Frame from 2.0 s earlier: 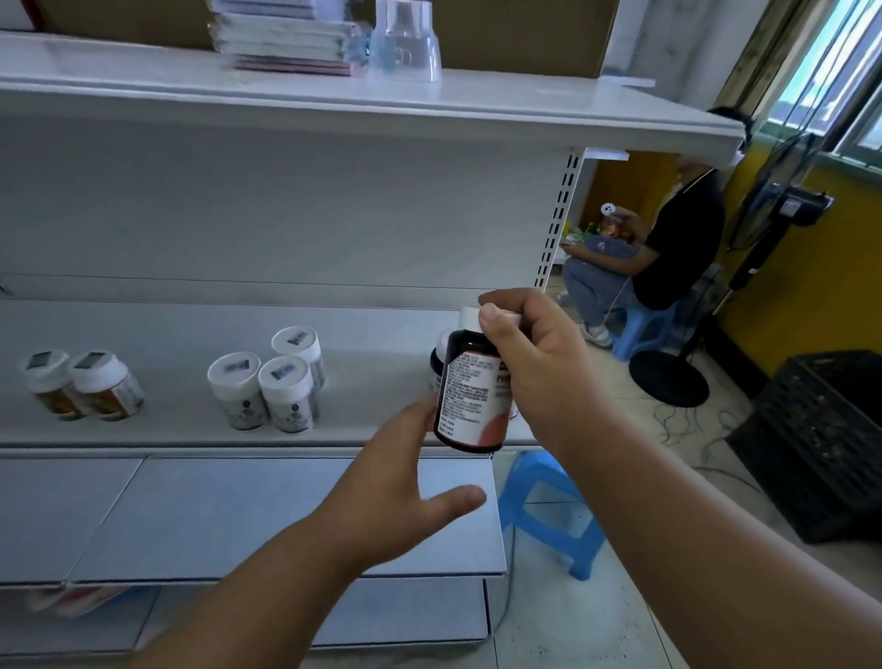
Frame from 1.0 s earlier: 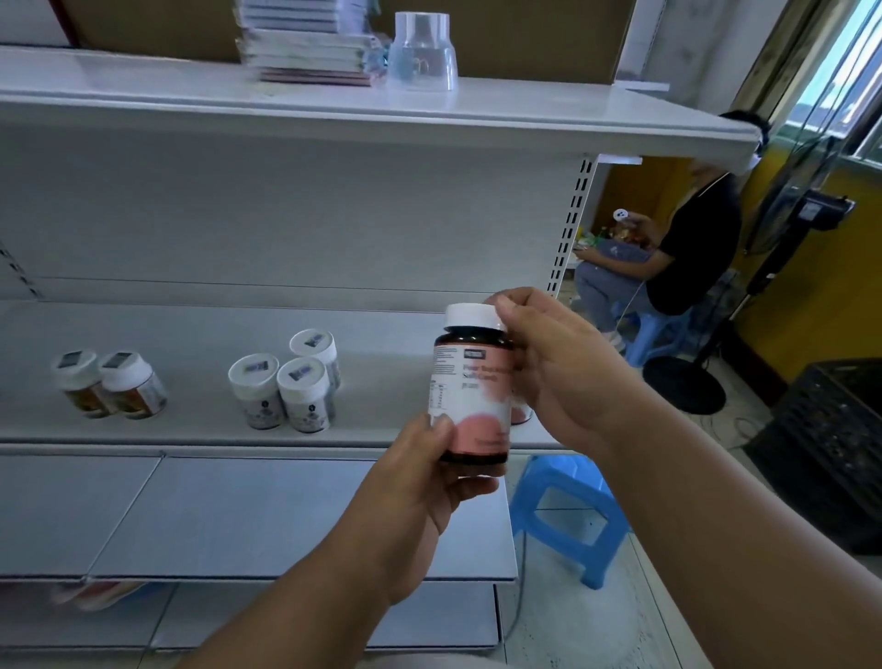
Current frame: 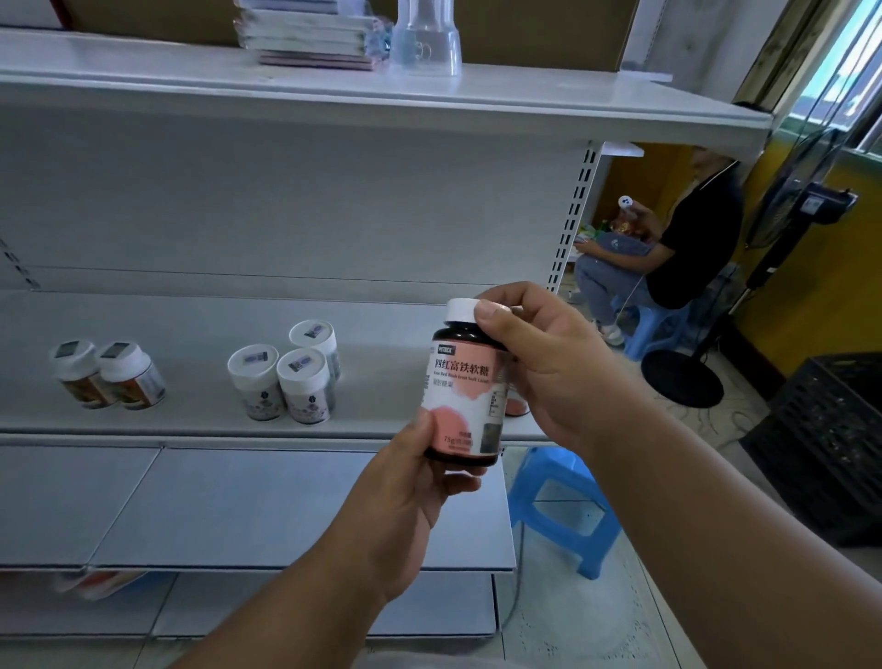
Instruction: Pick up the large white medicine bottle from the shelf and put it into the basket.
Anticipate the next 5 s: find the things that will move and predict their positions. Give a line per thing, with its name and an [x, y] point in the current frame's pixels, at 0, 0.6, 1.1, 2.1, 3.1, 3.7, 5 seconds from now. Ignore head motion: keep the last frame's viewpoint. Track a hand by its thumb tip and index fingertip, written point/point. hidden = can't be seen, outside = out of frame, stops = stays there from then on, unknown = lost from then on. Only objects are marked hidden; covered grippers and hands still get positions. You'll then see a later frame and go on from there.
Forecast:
dark medicine bottle with white cap and pink-white label: [469, 385] [461, 377] [512, 413] outside outside outside hidden
left hand: [441, 414]/[470, 407] [457, 367]/[453, 299] [490, 412]/[499, 452] outside outside outside outside
right hand: [475, 309]/[476, 312] [455, 432]/[485, 367] [503, 309]/[491, 339] outside outside outside outside

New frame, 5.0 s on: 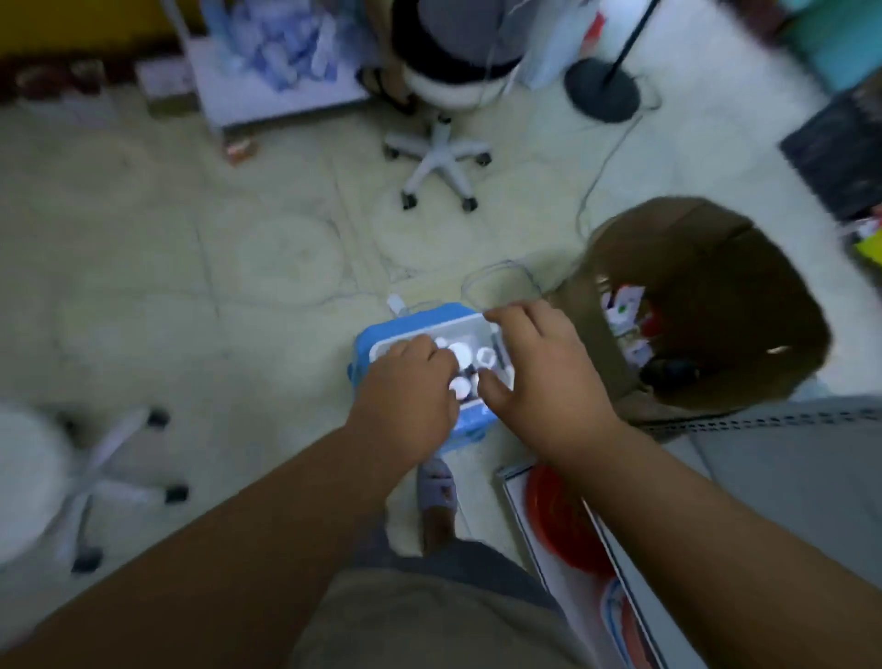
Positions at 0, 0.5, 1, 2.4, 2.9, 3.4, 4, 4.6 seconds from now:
left hand: [444, 398]/[444, 385] outside unknown

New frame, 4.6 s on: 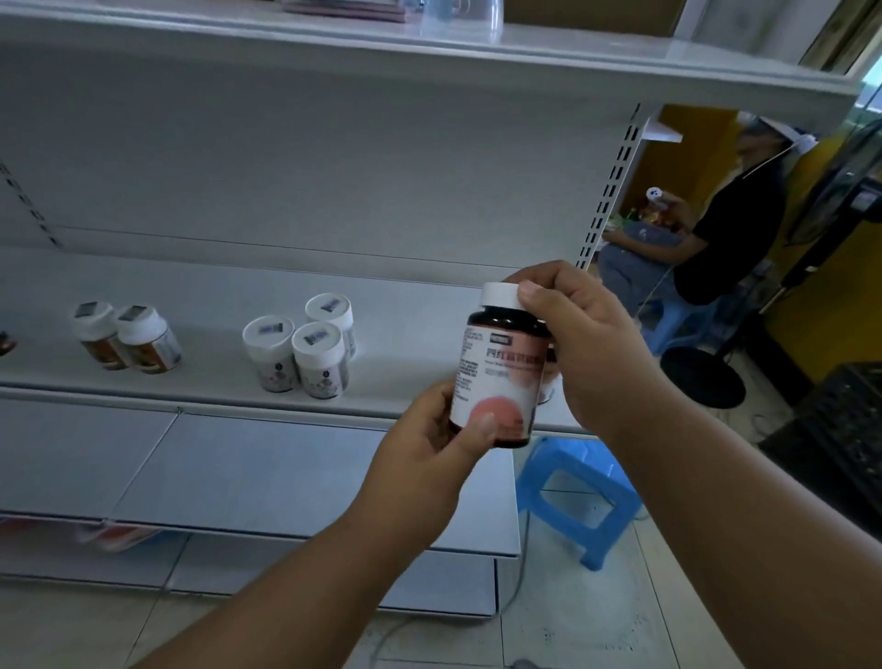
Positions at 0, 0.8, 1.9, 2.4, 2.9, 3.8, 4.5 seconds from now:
dark medicine bottle with white cap and pink-white label: [500, 367] [488, 378] [469, 395] [456, 333] [454, 421] outside outside
left hand: [503, 414]/[493, 391] [462, 403]/[499, 413] [471, 437]/[472, 400] [439, 331]/[434, 255] [445, 400]/[485, 463] outside outside
right hand: [520, 287]/[507, 298] [512, 291]/[490, 307] [489, 337]/[480, 312] [460, 390]/[482, 330] [433, 323]/[444, 379] outside outside

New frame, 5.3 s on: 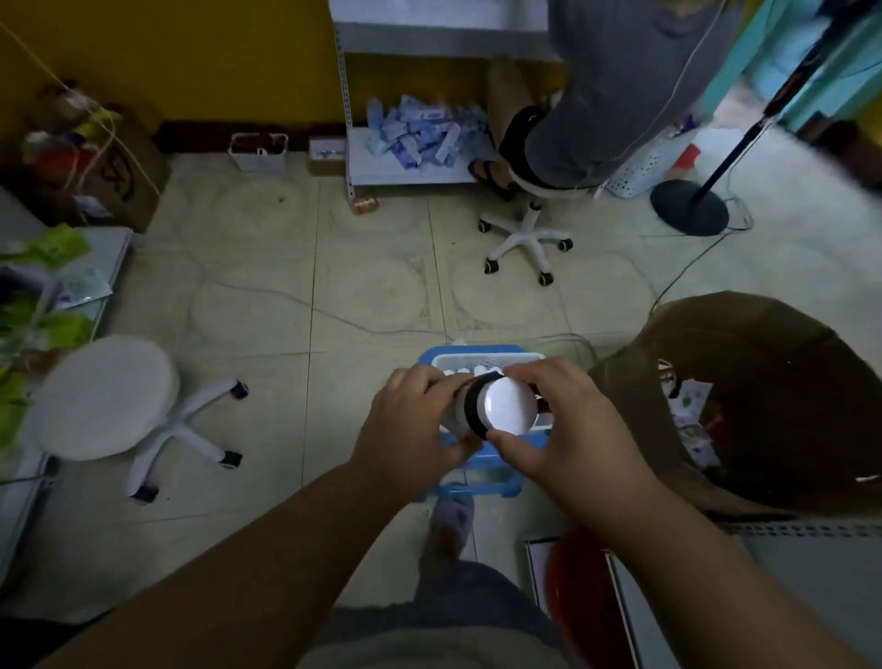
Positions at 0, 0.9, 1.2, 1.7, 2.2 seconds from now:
dark medicine bottle with white cap and pink-white label: [488, 408] [454, 367] [453, 377] [456, 376] [456, 386]
left hand: [482, 443]/[469, 380] [453, 381]/[444, 375] [456, 394]/[444, 376] [452, 392]/[444, 378] [456, 384]/[451, 377]
right hand: [490, 443]/[496, 377] [449, 372]/[458, 346] [450, 384]/[460, 362] [453, 381]/[461, 360] [460, 389]/[465, 378]

